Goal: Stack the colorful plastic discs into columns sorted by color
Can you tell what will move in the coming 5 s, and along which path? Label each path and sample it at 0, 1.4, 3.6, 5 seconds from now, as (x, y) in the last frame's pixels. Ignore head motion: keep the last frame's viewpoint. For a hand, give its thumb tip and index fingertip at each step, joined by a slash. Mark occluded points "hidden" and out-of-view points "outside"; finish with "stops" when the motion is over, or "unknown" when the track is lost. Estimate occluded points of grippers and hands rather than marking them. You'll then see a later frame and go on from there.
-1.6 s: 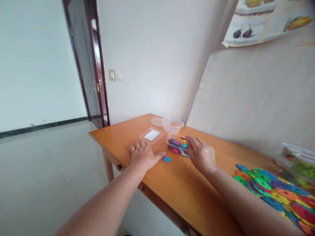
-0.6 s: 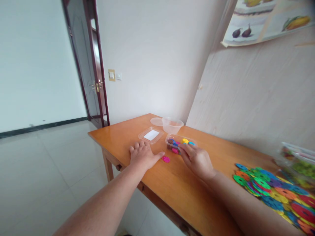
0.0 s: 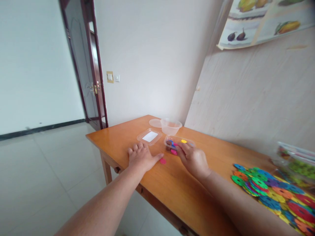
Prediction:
clear rectangular plastic box: (176, 146) (176, 146) (176, 146) (193, 179)
clear rectangular lid with label: (150, 136) (150, 136) (150, 136) (196, 170)
left hand: (162, 154)/(146, 146) (154, 150)/(147, 145) (163, 134)/(164, 137) (182, 170)/(176, 161)
right hand: (179, 149)/(177, 145) (182, 152)/(181, 156) (198, 148)/(199, 150) (217, 176)/(212, 176)

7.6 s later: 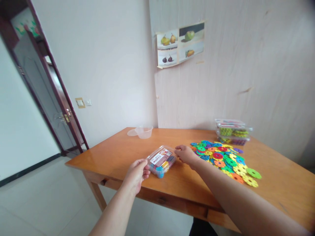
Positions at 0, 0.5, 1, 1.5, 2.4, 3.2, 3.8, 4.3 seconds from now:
clear rectangular plastic box: (161, 164) (162, 163) (162, 165) (162, 165) (162, 163) (205, 152) (237, 130) (237, 119)
clear rectangular lid with label: (161, 158) (161, 158) (161, 158) (161, 158) (161, 156) (204, 144) (237, 123) (238, 113)
left hand: (148, 160)/(147, 162) (149, 159)/(146, 161) (148, 159)/(147, 161) (148, 158)/(147, 161) (152, 163)/(151, 167) (191, 149)/(190, 153) (191, 141)/(189, 143) (187, 147)/(185, 149)
right hand: (175, 152)/(174, 152) (173, 149)/(174, 151) (164, 145)/(165, 144) (166, 147)/(166, 151) (175, 156)/(176, 158) (224, 147)/(222, 148) (261, 127)/(258, 128) (254, 112)/(255, 115)

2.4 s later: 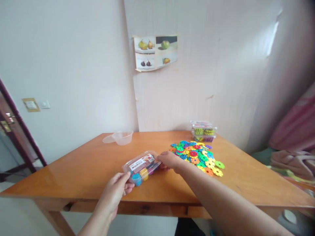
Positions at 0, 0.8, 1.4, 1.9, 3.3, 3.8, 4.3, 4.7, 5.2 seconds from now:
clear rectangular plastic box: (142, 170) (181, 153) (206, 130) (206, 121) (202, 124) stops
clear rectangular lid with label: (141, 163) (180, 146) (206, 124) (206, 116) (203, 120) stops
left hand: (132, 172)/(131, 177) (171, 151)/(170, 155) (170, 144)/(169, 145) (167, 150)/(166, 152) (168, 150)/(167, 152) (169, 150)/(168, 152) (166, 149)/(165, 153) (162, 149)/(162, 153) (162, 150)/(163, 153)
right hand: (156, 161)/(157, 162) (198, 146)/(196, 147) (222, 127)/(220, 128) (217, 115)/(218, 117) (213, 116)/(213, 118) (217, 119)/(218, 121) (204, 138)/(204, 144) (177, 174)/(183, 181) (177, 173)/(182, 180)

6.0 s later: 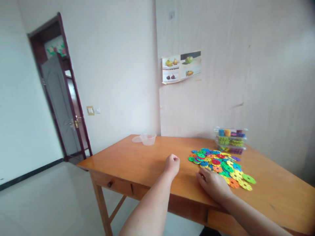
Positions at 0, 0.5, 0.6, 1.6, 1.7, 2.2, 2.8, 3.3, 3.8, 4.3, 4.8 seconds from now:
round translucent plastic bowl: (148, 139) (148, 139) (148, 139) (155, 140) (157, 142) (167, 149) stops
left hand: (177, 160)/(178, 161) (157, 152)/(157, 153) (154, 150)/(154, 150) (154, 142)/(154, 142) (155, 143)/(156, 144) (170, 159)/(170, 159) (170, 161)/(170, 152) (166, 163)/(165, 164) (166, 163)/(164, 169) stops
right hand: (200, 173)/(202, 179) (197, 179)/(201, 185) (197, 179)/(201, 185) (197, 179)/(202, 185) (197, 179)/(202, 185) (197, 179)/(202, 185) (198, 176)/(202, 182) (202, 171)/(201, 173) (230, 176)/(231, 181) (227, 178)/(231, 189) (226, 178)/(230, 190)

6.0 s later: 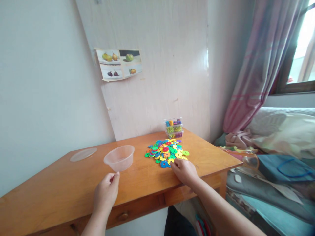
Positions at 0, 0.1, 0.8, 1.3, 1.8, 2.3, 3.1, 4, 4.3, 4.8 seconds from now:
blue flower-shaped disc: (164, 165) (164, 165) (164, 165) (164, 165) (164, 165) (164, 165) (164, 165) (164, 165) (163, 166) (144, 174)
right hand: (172, 163)/(177, 171) (173, 163)/(177, 171) (173, 163)/(178, 171) (173, 163)/(179, 171) (173, 163)/(179, 171) (173, 164)/(179, 171) (176, 161)/(178, 167) (172, 166)/(171, 164) (164, 167)/(166, 166) (148, 173)/(147, 173)

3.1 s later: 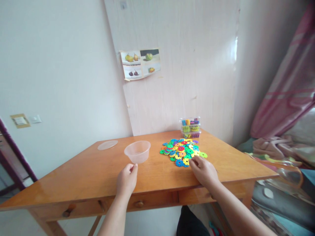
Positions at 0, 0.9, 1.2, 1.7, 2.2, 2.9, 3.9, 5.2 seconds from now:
blue flower-shaped disc: (179, 163) (179, 163) (178, 164) (159, 169) stops
green flower-shaped disc: hidden hidden hidden hidden hidden (160, 162) (159, 169) (159, 169)
red flower-shaped disc: hidden hidden hidden hidden hidden hidden (170, 152) (162, 169)
right hand: (192, 161)/(194, 167) (187, 165)/(186, 164) (179, 165)/(181, 164) (163, 168)/(162, 168) (170, 148)/(167, 146) (163, 165)/(158, 162) (169, 154)/(167, 152) (166, 160)/(162, 156)

